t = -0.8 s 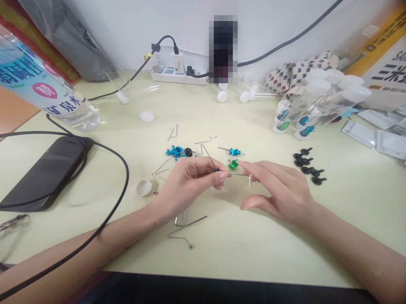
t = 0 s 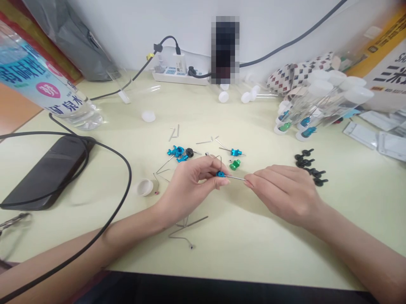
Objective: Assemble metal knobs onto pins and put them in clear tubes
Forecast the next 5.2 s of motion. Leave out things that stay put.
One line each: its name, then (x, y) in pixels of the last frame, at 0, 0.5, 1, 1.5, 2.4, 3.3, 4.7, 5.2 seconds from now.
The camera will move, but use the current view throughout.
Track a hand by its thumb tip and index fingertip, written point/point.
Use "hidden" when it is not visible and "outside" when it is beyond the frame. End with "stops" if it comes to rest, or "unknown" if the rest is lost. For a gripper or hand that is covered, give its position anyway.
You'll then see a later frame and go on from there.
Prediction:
blue metal knob with bent wire pin: (221, 174) (220, 174) (219, 175) (222, 180) (223, 182) (220, 184) (223, 181) (224, 184)
small silver hex key: (237, 178) (237, 178) (238, 179) (238, 183) stops
left hand: (229, 180)/(232, 177) (229, 180)/(232, 178) (228, 179)/(232, 182) (235, 186)/(235, 187) (233, 188)/(234, 187) (230, 189)/(235, 191) (238, 189)/(235, 184) (235, 190)/(236, 187)
right hand: (251, 185)/(252, 188) (248, 182)/(252, 196) (243, 183)/(242, 167) (254, 193)/(247, 191) (257, 190)/(248, 183) (246, 191)/(241, 189) (257, 191)/(249, 188) (254, 195)/(249, 188)

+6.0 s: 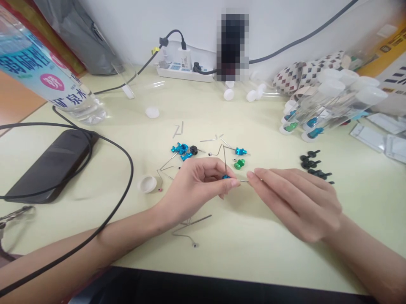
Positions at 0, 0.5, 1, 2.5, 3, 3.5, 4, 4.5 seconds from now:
blue metal knob with bent wire pin: (226, 177) (229, 180) (228, 181) (228, 181) (225, 181) (223, 174) (223, 174) (222, 170)
small silver hex key: (244, 181) (245, 182) (243, 183) (242, 183) (241, 183) (241, 177) (242, 178) (241, 173)
left hand: (242, 183)/(239, 186) (244, 189)/(241, 184) (243, 190)/(242, 185) (242, 188)/(241, 187) (238, 185)/(239, 188) (235, 178)/(236, 179) stops
right hand: (260, 193)/(251, 185) (262, 190)/(255, 188) (258, 188)/(254, 184) (256, 184)/(248, 189) (252, 186)/(245, 186) (257, 180)/(255, 188) (253, 182)/(257, 196) (263, 187)/(253, 179)

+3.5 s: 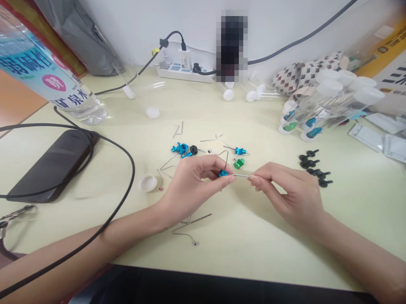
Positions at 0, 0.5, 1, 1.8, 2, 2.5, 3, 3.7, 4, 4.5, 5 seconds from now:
left hand: (235, 177)/(236, 178) (235, 179)/(235, 178) (237, 175)/(234, 177) (241, 186)/(238, 182) (240, 183)/(238, 184) (241, 180)/(238, 183) (240, 186)/(239, 181) stops
right hand: (256, 179)/(255, 187) (253, 181)/(256, 195) (262, 186)/(253, 178) (261, 186)/(250, 186) (257, 184)/(247, 186) (260, 187)/(254, 190) (263, 188)/(253, 190) (263, 187)/(254, 188) (264, 188)/(255, 186) (260, 187)/(255, 183) (257, 185)/(253, 184)

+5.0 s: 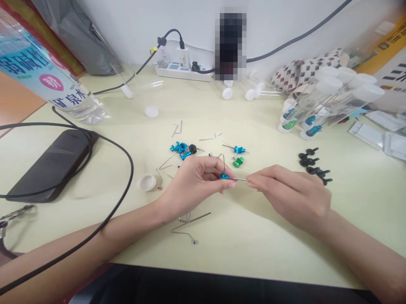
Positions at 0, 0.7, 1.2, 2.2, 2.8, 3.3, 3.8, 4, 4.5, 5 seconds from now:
left hand: (238, 184)/(236, 181) (238, 183)/(236, 183) (237, 180)/(236, 182) (239, 181)/(238, 181) (239, 181)/(238, 182) (238, 182)/(237, 180) (236, 175)/(233, 176) (238, 179)/(236, 179) stops
right hand: (256, 184)/(252, 183) (255, 182)/(246, 184) (245, 193)/(242, 176) (253, 186)/(241, 189) (259, 187)/(251, 183) (250, 186)/(239, 181) (254, 189)/(248, 181) (255, 189)/(251, 186) (252, 183)/(249, 176) (253, 183)/(242, 179)

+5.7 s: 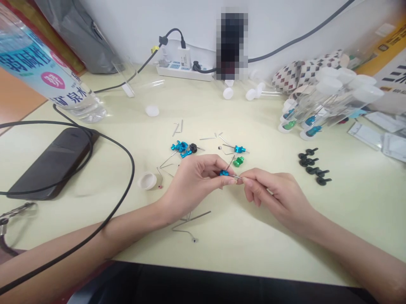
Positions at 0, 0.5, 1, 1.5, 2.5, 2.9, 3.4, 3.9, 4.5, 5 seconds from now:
blue metal knob with bent wire pin: (225, 173) (225, 170) (220, 157) (213, 145) (207, 139) (209, 142) (210, 148) (219, 157) (222, 164) (229, 173)
black thumb screw: (302, 156) (302, 156) (302, 156) hidden hidden hidden hidden (239, 154) (244, 167) (250, 173)
left hand: (239, 180)/(237, 178) (238, 177)/(237, 174) (230, 158)/(231, 157) (211, 141)/(218, 139) (206, 139)/(207, 134) (214, 146)/(214, 136) (220, 155)/(215, 149) (226, 161)/(222, 155) (229, 170)/(225, 162) (235, 181)/(233, 169)
right hand: (249, 182)/(241, 191) (248, 180)/(245, 190) (252, 177)/(248, 179) (258, 158)/(262, 160) (289, 137)/(287, 139) (264, 153)/(259, 152) (265, 148)/(265, 157) (249, 173)/(235, 165) (248, 175)/(236, 164) (252, 183)/(250, 171)

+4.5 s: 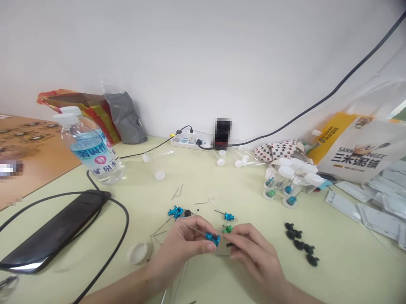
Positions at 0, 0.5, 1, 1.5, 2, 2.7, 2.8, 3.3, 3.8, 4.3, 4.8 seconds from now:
blue metal knob with bent wire pin: (213, 239) (219, 249) (219, 253) (220, 256) (221, 258) stops
black thumb screw: (230, 245) (234, 253) (234, 258) (234, 261) (234, 263) stops
left hand: (218, 246)/(216, 237) (223, 260)/(222, 245) (225, 268)/(220, 251) (226, 274)/(220, 256) (227, 275)/(224, 248) (229, 278)/(226, 256) (229, 278)/(226, 256) (228, 280)/(225, 258) (228, 279)/(226, 257) (228, 279)/(225, 257) (227, 282)/(226, 259)
right hand: (237, 252)/(225, 239) (240, 262)/(235, 250) (240, 266)/(237, 257) (243, 266)/(235, 262) (245, 266)/(237, 265) (245, 270)/(236, 268) (246, 268)/(237, 269) (244, 268)/(237, 266) (245, 268)/(235, 269) (245, 268)/(235, 267) (243, 270)/(234, 262)

